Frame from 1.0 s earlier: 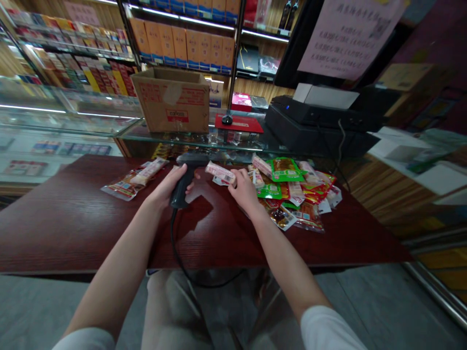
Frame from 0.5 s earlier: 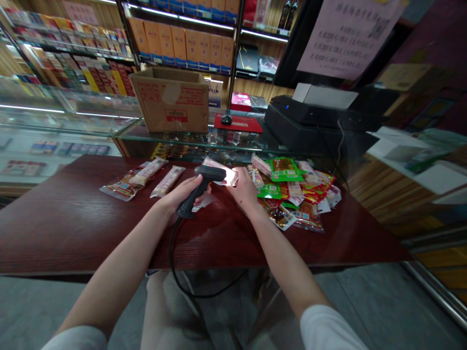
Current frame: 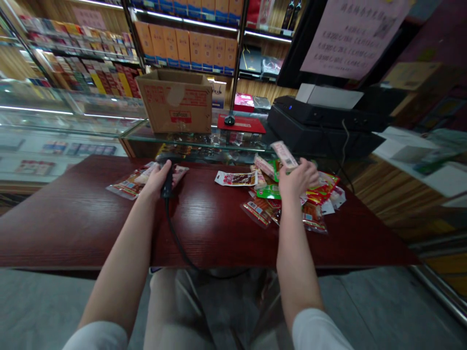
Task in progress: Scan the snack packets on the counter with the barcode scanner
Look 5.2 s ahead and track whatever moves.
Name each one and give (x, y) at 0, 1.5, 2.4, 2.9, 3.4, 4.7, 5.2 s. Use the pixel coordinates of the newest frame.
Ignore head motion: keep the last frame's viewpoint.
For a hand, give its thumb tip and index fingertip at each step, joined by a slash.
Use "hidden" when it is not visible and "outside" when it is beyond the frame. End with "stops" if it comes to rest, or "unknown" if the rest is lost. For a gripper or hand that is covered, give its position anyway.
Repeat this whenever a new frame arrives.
black barcode scanner: (167, 175) (137, 172) (203, 174) (202, 174) (202, 184) (194, 177) (181, 179)
pink wrapped snack bar: (285, 156) (289, 165) stops
pink wrapped snack bar: (179, 174) (208, 185) (238, 164) (250, 157) (305, 165) (306, 169) hidden
pink wrapped snack bar: (147, 173) (147, 173) (147, 173) (147, 173) (147, 173) (226, 174) (303, 152)
left hand: (174, 160)/(175, 166) (144, 164)/(142, 167) (214, 168)/(214, 174) (209, 170)/(208, 175) (212, 178)/(209, 181) (196, 164)/(204, 181) (189, 168)/(190, 174)
right hand: (284, 168)/(296, 160) (219, 195)/(214, 182) (246, 179)/(244, 165) (258, 173)/(257, 160) (301, 168)/(305, 162) (239, 181)/(233, 174) (299, 167)/(304, 160)

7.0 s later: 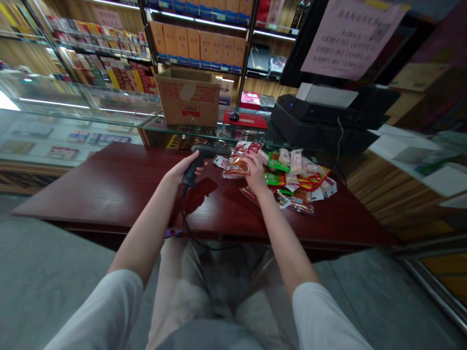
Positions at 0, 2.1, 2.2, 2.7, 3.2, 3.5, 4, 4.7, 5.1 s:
black barcode scanner: (196, 163) (231, 177) (229, 172) (230, 165) (236, 167) (252, 166) (288, 175) (271, 185) (255, 187)
red and clear snack packet: (241, 160) (268, 177) (271, 172) (276, 166) (260, 174) (258, 186) (249, 177) (232, 159) (228, 163)
left hand: (198, 153)/(207, 158) (240, 163)/(244, 171) (237, 158)/(241, 166) (236, 148)/(240, 154) (237, 150)/(245, 158) (257, 154)/(253, 155) unknown
right hand: (247, 168)/(238, 161) (272, 184)/(265, 174) (284, 174)/(275, 162) (276, 175)/(271, 166) (266, 178)/(261, 171) (260, 172)/(257, 168) (285, 182)/(283, 178) (269, 186)/(264, 183) (250, 187)/(248, 187)

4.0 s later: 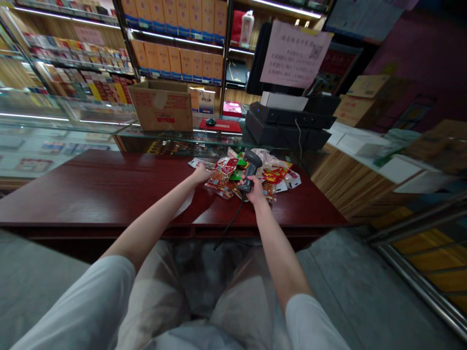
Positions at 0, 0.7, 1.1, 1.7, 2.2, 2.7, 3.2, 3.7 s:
black barcode scanner: (250, 168) (235, 178) (221, 181) (243, 171) (245, 172) (244, 173) (239, 173) (249, 170)
red and clear snack packet: (212, 171) (191, 154) (187, 158) (158, 165) (160, 151) stops
white-edged dark snack packet: (201, 164) (201, 164) (201, 164) (201, 164) (201, 164) (202, 164) (201, 165) (170, 161)
right hand: (248, 175)/(247, 172) (232, 178)/(230, 178) (215, 180)/(215, 181) (240, 171)/(240, 172) (241, 172)/(242, 172) (239, 173)/(240, 175) (234, 175)/(236, 175) (245, 170)/(243, 170)

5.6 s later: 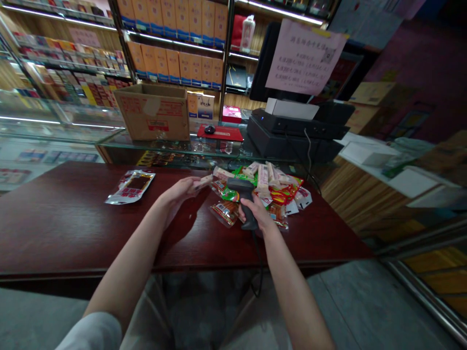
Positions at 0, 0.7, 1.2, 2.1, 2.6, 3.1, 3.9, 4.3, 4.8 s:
black barcode scanner: (246, 197) (276, 183) (270, 187) (246, 191) (259, 187) (261, 186) (260, 189) (257, 190) (255, 190)
cream and pink wrapped snack bar: (204, 182) (148, 176) stops
pink wrapped snack bar: (223, 175) (223, 175) (219, 181) (201, 179) (154, 176) (159, 183) stops
green snack packet: (231, 195) (231, 195) (231, 195) (231, 195) (231, 195) (231, 195) (219, 182) (207, 172) (211, 173)
left hand: (196, 180)/(199, 180) (198, 182)/(197, 170) (211, 184)/(208, 181) (194, 185)/(192, 189) (148, 179)/(139, 175) (228, 186)/(221, 176) (204, 171)/(202, 176) (201, 183)/(199, 179) (204, 190)/(204, 196)
right hand: (241, 199)/(242, 199) (272, 179)/(274, 180) (266, 187)/(266, 187) (242, 192)/(243, 191) (255, 187)/(257, 188) (257, 185)/(257, 187) (256, 188)/(256, 189) (254, 188)/(254, 189) (250, 190)/(251, 190)

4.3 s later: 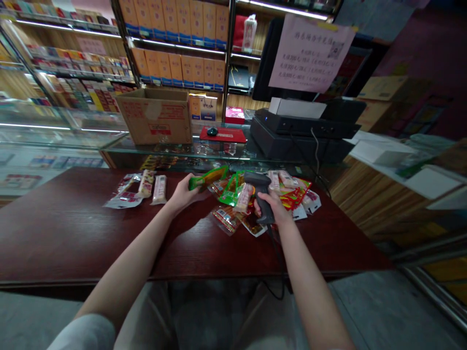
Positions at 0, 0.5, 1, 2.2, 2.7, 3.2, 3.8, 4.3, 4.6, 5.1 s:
black barcode scanner: (262, 194) (259, 195) (259, 196) (259, 195) (252, 201) (260, 197) (263, 196) (259, 197) (253, 201) (265, 194)
pink wrapped snack bar: hidden hidden hidden (208, 175) (213, 185) (154, 178) (151, 181) (151, 181) (151, 181) hidden
green snack packet: (209, 177) (213, 178) (215, 183) (133, 193) stops
red and clear snack packet: (218, 190) (218, 190) (218, 190) (218, 190) (218, 190) (218, 190) (219, 185) (206, 173) (208, 181) (153, 174)
left hand: (203, 188)/(201, 184) (206, 195)/(206, 201) (208, 197)/(211, 202) (204, 182)/(200, 184) (206, 194)/(204, 193) (155, 187)/(150, 186) (219, 190)/(211, 185) (196, 183)/(190, 175) (201, 192)/(195, 184) (146, 181)/(136, 171)
right hand: (258, 193)/(258, 193) (253, 195)/(255, 195) (254, 194)/(255, 194) (254, 195)/(257, 194) (248, 204)/(247, 202) (255, 197)/(255, 196) (259, 193)/(260, 194) (255, 199)/(255, 197) (249, 204)/(248, 202) (260, 196)/(259, 194)

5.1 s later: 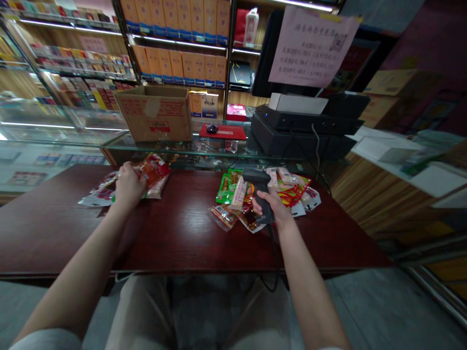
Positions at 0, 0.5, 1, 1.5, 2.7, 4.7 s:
black barcode scanner: (261, 191) (267, 188) (264, 191) (254, 194) (272, 189) (261, 197)
green snack packet: (226, 188) (226, 188) (204, 181) (194, 191) (133, 176) (133, 176)
green snack packet: (235, 178) (235, 178) (235, 178) (235, 178) (237, 178) (145, 183)
left hand: (144, 177)/(135, 167) (221, 194)/(212, 190) (198, 187)/(198, 184) (186, 202)/(185, 197) (235, 186)/(230, 184) unknown
right hand: (256, 192)/(256, 191) (262, 189)/(260, 189) (259, 191)/(257, 191) (249, 196)/(251, 194) (267, 186)/(264, 186) (254, 192)/(254, 192)

